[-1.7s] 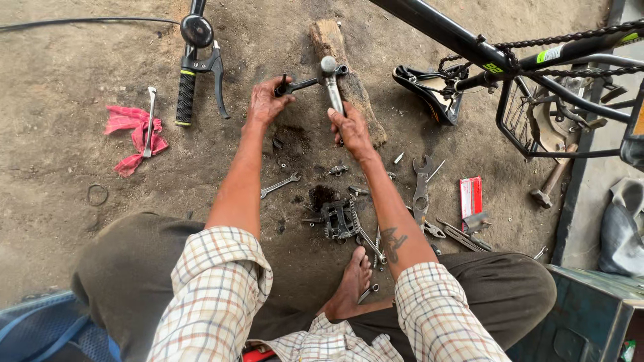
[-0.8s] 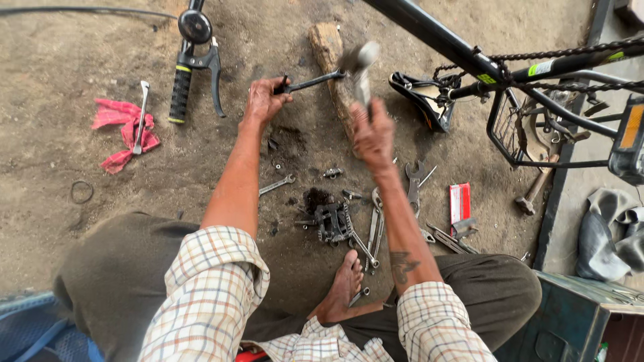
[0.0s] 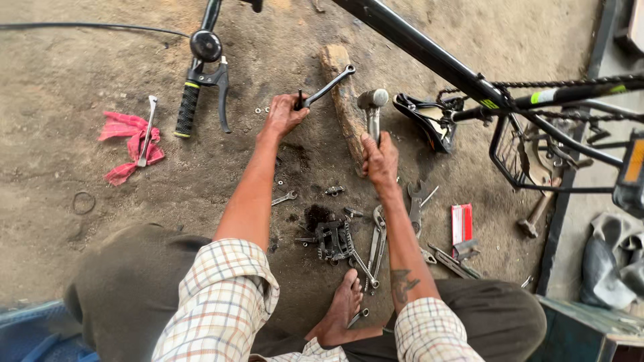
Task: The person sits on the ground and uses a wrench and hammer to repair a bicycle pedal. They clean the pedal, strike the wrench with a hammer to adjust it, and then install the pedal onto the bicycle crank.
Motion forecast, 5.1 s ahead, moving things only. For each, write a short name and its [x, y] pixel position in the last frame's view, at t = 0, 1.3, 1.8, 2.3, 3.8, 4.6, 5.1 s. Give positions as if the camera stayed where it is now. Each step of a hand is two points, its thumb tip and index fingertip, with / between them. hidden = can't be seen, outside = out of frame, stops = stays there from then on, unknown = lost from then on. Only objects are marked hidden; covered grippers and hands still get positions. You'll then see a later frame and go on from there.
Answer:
steel-handled hammer: [373, 119] hidden [382, 121] [316, 150] stops
black crank arm with pedal spindle: [324, 88] [320, 103] hidden hidden [295, 66] [328, 101] [354, 95]
left hand: [327, 101]/[323, 81] [310, 110]/[311, 91] [284, 68]/[291, 62] [272, 82]/[266, 60] [277, 91]/[261, 70] [345, 101]/[338, 108] [359, 112]/[350, 112]

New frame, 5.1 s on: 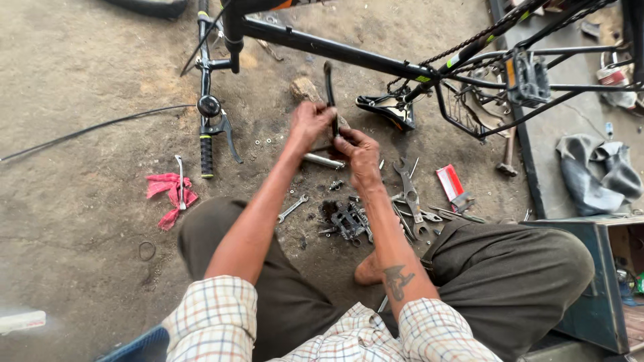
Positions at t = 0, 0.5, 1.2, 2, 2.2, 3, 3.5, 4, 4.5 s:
steel-handled hammer: [321, 160] [321, 160] [303, 161] [341, 122] [334, 127] [362, 122] [359, 112] [334, 130] [350, 127]
black crank arm with pedal spindle: [331, 101] [330, 128] [307, 116] [316, 126] [315, 126] [311, 120] [315, 123] [313, 126] [316, 129]
left hand: [339, 111]/[333, 115] [311, 148]/[306, 132] [293, 112]/[295, 107] [309, 125]/[309, 122] [310, 124]/[310, 121] [307, 123]/[304, 116] [310, 124]/[308, 117] [313, 127]/[311, 122] [312, 133]/[310, 130]
right hand: [333, 138]/[333, 128] [314, 136]/[313, 130] [307, 167]/[308, 144] [333, 129]/[343, 106] [328, 129]/[334, 103] [350, 125]/[355, 115] [351, 116]/[364, 94] [330, 136]/[331, 108] [342, 130]/[352, 107]

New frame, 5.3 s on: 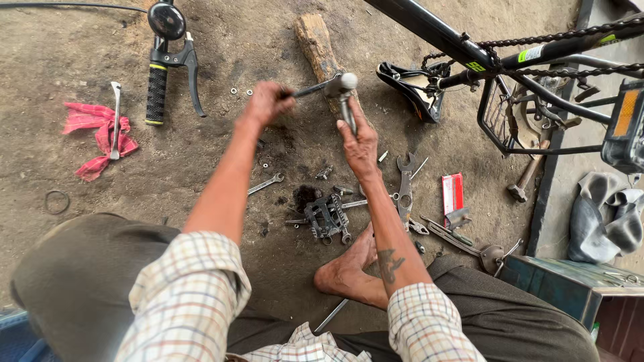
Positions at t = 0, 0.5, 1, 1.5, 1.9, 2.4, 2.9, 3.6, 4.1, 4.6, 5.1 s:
steel-handled hammer: [345, 104] [363, 116] [322, 54] [322, 66] [321, 63] [328, 71] [329, 70] [331, 68] [341, 74] [351, 79] [336, 74]
black crank arm with pedal spindle: [310, 89] [294, 59] [291, 59] [290, 63] [291, 63] [292, 61] [298, 58] [302, 65] [310, 63] [309, 64] [303, 67]
left hand: [302, 96]/[300, 91] [285, 60]/[281, 54] [291, 57]/[287, 56] [292, 62]/[289, 41] [287, 57]/[284, 47] [285, 52]/[281, 44] [278, 55]/[278, 49] [292, 52]/[289, 47] [286, 56]/[287, 58] [287, 50]/[290, 51] [291, 58]/[288, 55]
right hand: [337, 115]/[351, 84] [352, 123]/[371, 100] [315, 65]/[317, 23] [310, 76]/[315, 34] [310, 74]/[316, 32] [320, 85]/[323, 44] outside [329, 79]/[335, 36] [503, 43]/outside [339, 88]/[354, 53] [338, 84]/[345, 48]

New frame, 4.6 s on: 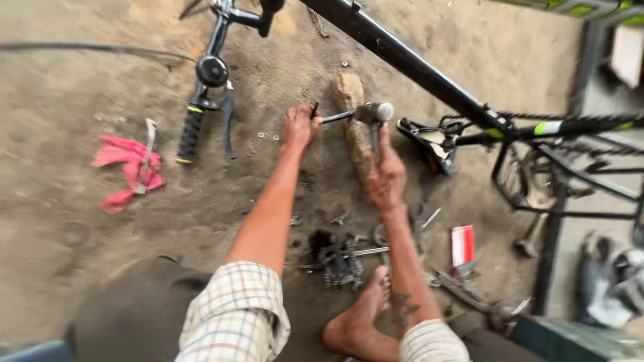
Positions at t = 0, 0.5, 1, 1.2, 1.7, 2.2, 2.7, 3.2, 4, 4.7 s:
steel-handled hammer: [375, 134] [361, 128] [361, 137] [361, 141] [357, 189] [354, 195] stops
black crank arm with pedal spindle: [337, 118] [332, 120] [333, 120] [335, 96] [312, 98] [341, 128] [405, 189] [493, 320] [409, 229] [367, 182]
left hand: [318, 103]/[320, 104] [321, 111]/[318, 108] [309, 110]/[311, 110] [316, 106]/[308, 106] [313, 108]/[313, 105] [331, 152]/[336, 145] [359, 235]/[377, 199] [494, 335]/[509, 299] outside [377, 182]/[372, 183]
right hand: [367, 145]/[387, 116] [367, 141]/[377, 110] [540, 126]/[627, 89] [359, 145]/[373, 115] [359, 186]/[364, 170] [373, 171]/[367, 165] [387, 210]/[386, 193] [451, 356]/[451, 320] outside [367, 273]/[367, 264]

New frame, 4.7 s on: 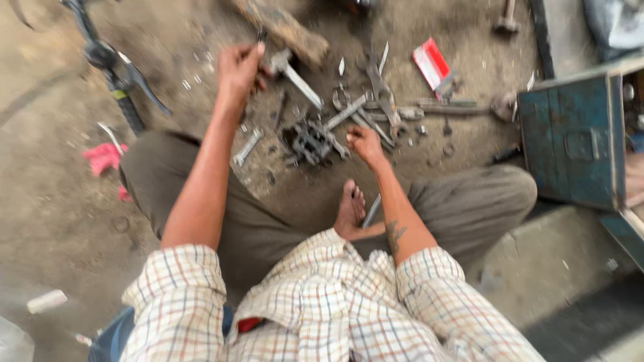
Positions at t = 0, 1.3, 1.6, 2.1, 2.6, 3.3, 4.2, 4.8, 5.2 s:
black crank arm with pedal spindle: [261, 48] [303, 81] [299, 50] [299, 21] [291, 80] [300, 73] [338, 108] [352, 108] [348, 89]
brown cloth rag: hidden hidden hidden hidden hidden hidden outside outside [56, 188]
left hand: [264, 41]/[269, 47] [295, 79]/[304, 80] [293, 46]/[302, 42] [299, 21]/[301, 3] [288, 83]/[291, 67] [302, 76]/[302, 55] [23, 305]/[24, 306] outside [108, 174]/[93, 156]
right hand: [342, 131]/[341, 125] [349, 44]/[330, 46] [333, 27]/[327, 18] [337, 15]/outside [312, 54]/[302, 34] [346, 62]/[345, 18] [335, 106]/[331, 99] [346, 111]/[339, 104] [363, 79]/[337, 60]

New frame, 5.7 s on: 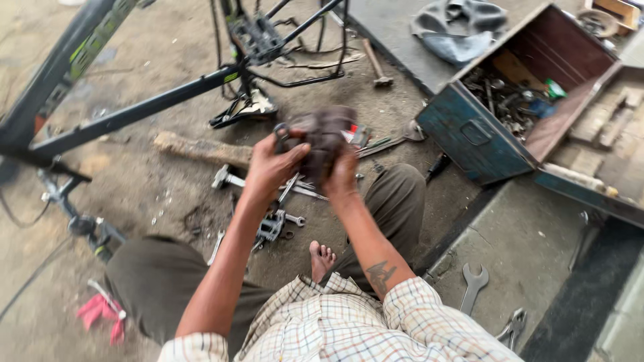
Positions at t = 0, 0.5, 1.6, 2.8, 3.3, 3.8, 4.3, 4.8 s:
black crank arm with pedal spindle: [285, 146] hidden [243, 179] hidden [153, 170] [147, 183] [160, 182] [169, 187]
brown cloth rag: [322, 139] [289, 147] [270, 166] [301, 157] [323, 149] [332, 150] stops
loose black pedal body: [271, 226] [271, 226] [271, 226] [271, 226] [271, 226] [271, 226] [257, 225] [236, 186]
left hand: [307, 147]/[302, 138] [291, 164]/[288, 155] [250, 173]/[241, 160] [257, 260]/[256, 237] [163, 184]/[168, 183] [143, 176]/[149, 175] [157, 181]/[159, 178] [184, 181]/[189, 177]
right hand: [344, 133]/[324, 129] [300, 126]/[295, 128] [285, 145]/[270, 139] [316, 106]/[310, 106] [325, 125]/[328, 121] [275, 191]/[276, 191] [262, 227]/[268, 205] [254, 181]/[252, 165]

